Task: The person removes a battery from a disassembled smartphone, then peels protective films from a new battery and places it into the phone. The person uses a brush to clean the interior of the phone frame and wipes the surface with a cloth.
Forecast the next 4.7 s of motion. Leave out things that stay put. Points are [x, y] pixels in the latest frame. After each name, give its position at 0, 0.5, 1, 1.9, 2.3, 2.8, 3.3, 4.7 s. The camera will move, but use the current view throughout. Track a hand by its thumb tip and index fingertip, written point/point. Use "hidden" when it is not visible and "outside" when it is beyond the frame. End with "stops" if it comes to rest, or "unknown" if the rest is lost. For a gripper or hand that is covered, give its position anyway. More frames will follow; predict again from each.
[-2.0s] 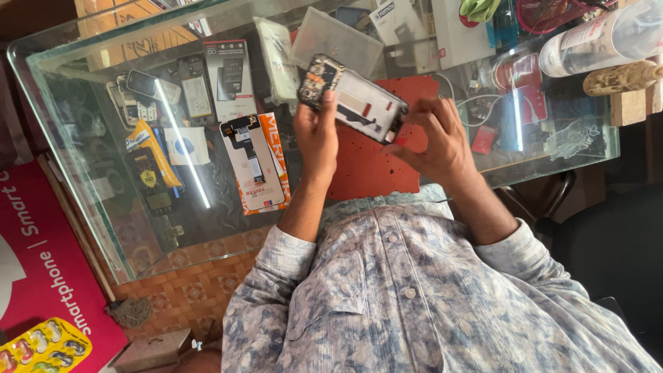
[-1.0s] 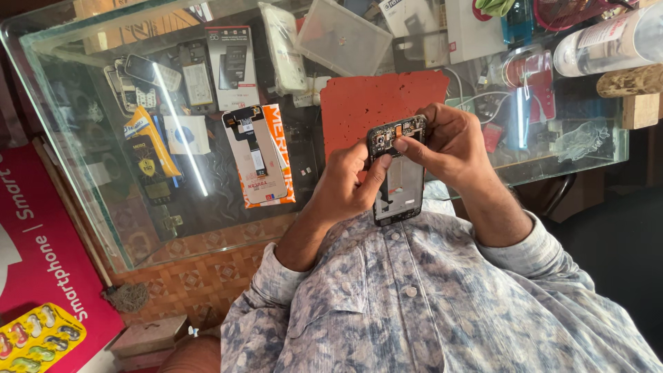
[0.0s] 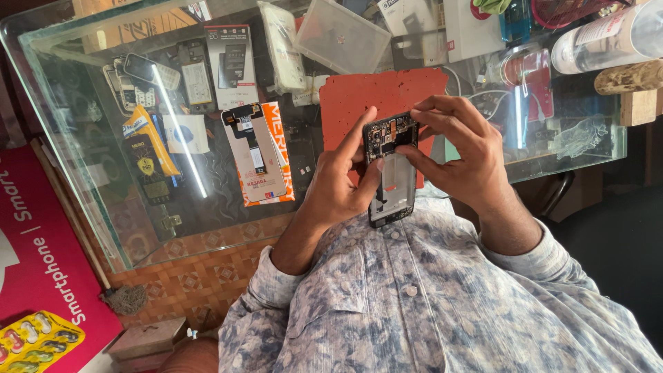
disassembled smartphone frame: [392, 169] [399, 176] [396, 171] [399, 173] [395, 171] [385, 166] [399, 166] [369, 128]
left hand: [380, 161]/[367, 105] [387, 172]/[379, 113] [385, 166]/[379, 110] [393, 162]/[389, 133] [383, 157]/[379, 128] [375, 139]/[374, 127] [380, 151]/[383, 123] [373, 121]/[365, 99]
right hand: [400, 149]/[414, 112] [402, 156]/[429, 118] [414, 141]/[429, 121] [410, 141]/[436, 118] [414, 144]/[427, 144] [427, 149]/[414, 131] [420, 147]/[422, 135] [603, 88]/[643, 99]

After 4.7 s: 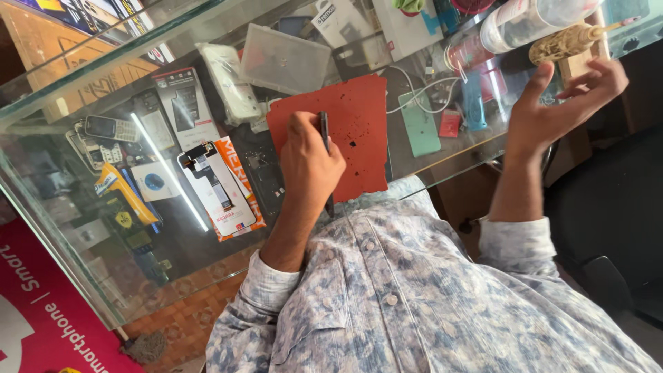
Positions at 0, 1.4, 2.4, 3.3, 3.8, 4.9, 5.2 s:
disassembled smartphone frame: [326, 145] [283, 161] [284, 163] [273, 154] [255, 138] [255, 138] [273, 155]
stained squeeze bottle with nozzle: [566, 44] [327, 130] [327, 131] [354, 175] [351, 190] [367, 162] [468, 95]
left hand: [330, 137]/[315, 118] [275, 132]/[272, 142] [273, 135]/[274, 143] [259, 127]/[264, 133] [237, 125]/[225, 100] [238, 125]/[225, 101] [262, 127]/[264, 132]
right hand: [541, 61]/[581, 64] [329, 140]/[324, 108] [327, 141]/[322, 110] [354, 183]/[348, 156] [352, 202]/[345, 172] [365, 169]/[366, 141] [461, 100]/[490, 79]

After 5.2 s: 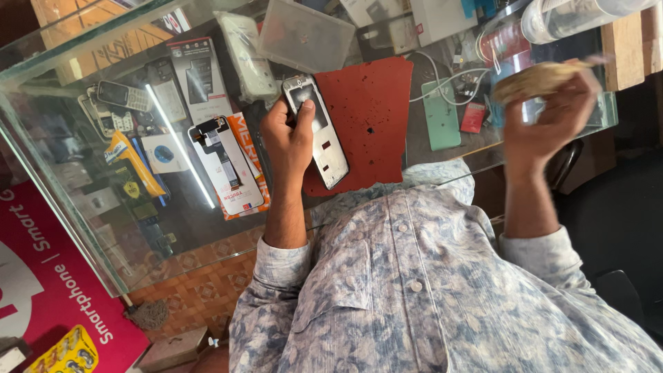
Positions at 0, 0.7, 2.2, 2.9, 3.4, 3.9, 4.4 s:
stained squeeze bottle with nozzle: [536, 82] [574, 53] stops
small metal scraping blade: hidden hidden hidden [345, 81] [320, 84] hidden hidden
right hand: [524, 87]/[566, 65] [496, 69]/[502, 70] [477, 65]/[485, 65] [347, 84]/[351, 81] [320, 84]/[323, 76] [323, 90]/[328, 83] [344, 141]/[348, 133]

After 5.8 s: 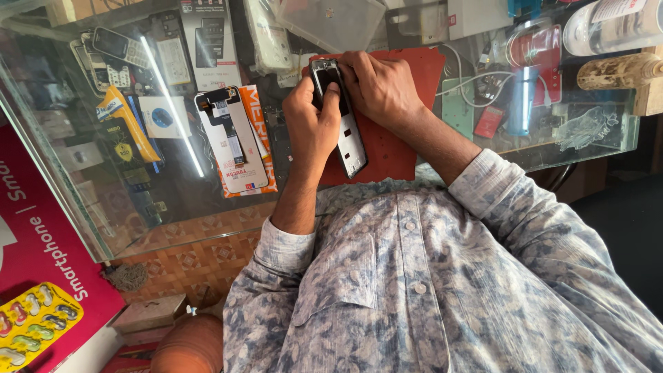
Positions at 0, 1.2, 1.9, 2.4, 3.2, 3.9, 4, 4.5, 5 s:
right hand: [342, 68]/[349, 62] [369, 134]/[375, 130] [350, 71]/[357, 63] [346, 68]/[351, 60] [383, 154]/[386, 152] [346, 66]/[350, 58] [346, 67]/[353, 60] [368, 121]/[378, 126] [366, 77]/[371, 68]

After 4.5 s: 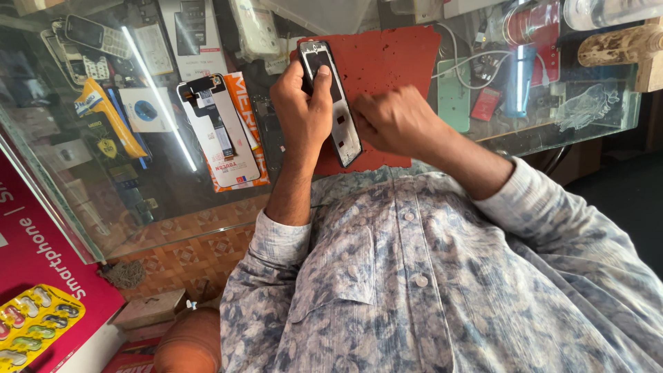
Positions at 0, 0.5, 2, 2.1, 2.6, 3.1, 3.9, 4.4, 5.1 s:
left hand: [324, 67]/[320, 83] [326, 68]/[325, 67] [325, 70]/[323, 63] [325, 70]/[324, 65] [325, 70]/[325, 72] [324, 66]/[324, 68] [327, 70]/[325, 70] [327, 71]/[327, 70] [326, 66]/[323, 75]
right hand: [360, 111]/[371, 115] [355, 63]/[360, 54] [328, 54]/[333, 43] [329, 51]/[334, 42] [337, 56]/[349, 53] [377, 147]/[380, 146] [334, 54]/[340, 45] [333, 55]/[337, 45] [367, 129]/[376, 129]

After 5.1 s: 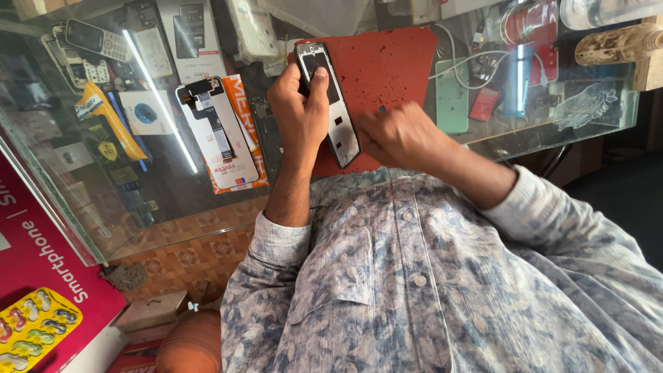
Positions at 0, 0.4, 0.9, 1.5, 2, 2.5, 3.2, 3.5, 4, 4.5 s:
disassembled smartphone frame: [329, 105] [301, 75] [304, 106] [305, 109] [314, 124] [320, 125] [324, 125] [326, 127] [328, 124] [321, 122]
left hand: [322, 69]/[319, 78] [283, 67]/[269, 39] [294, 101]/[259, 93] [295, 105]/[260, 97] [313, 121]/[276, 121] [319, 126]/[282, 99] [322, 125]/[288, 95] [326, 129]/[291, 97] [326, 123]/[292, 90] [317, 121]/[278, 86]
right hand: [363, 131]/[372, 131] [384, 102]/[388, 96] [354, 91]/[357, 85] [353, 91]/[356, 85] [352, 98]/[356, 87] [365, 124]/[368, 116] [363, 113]/[368, 106] [370, 126]/[373, 120] [354, 86]/[360, 79] [359, 93]/[356, 79]

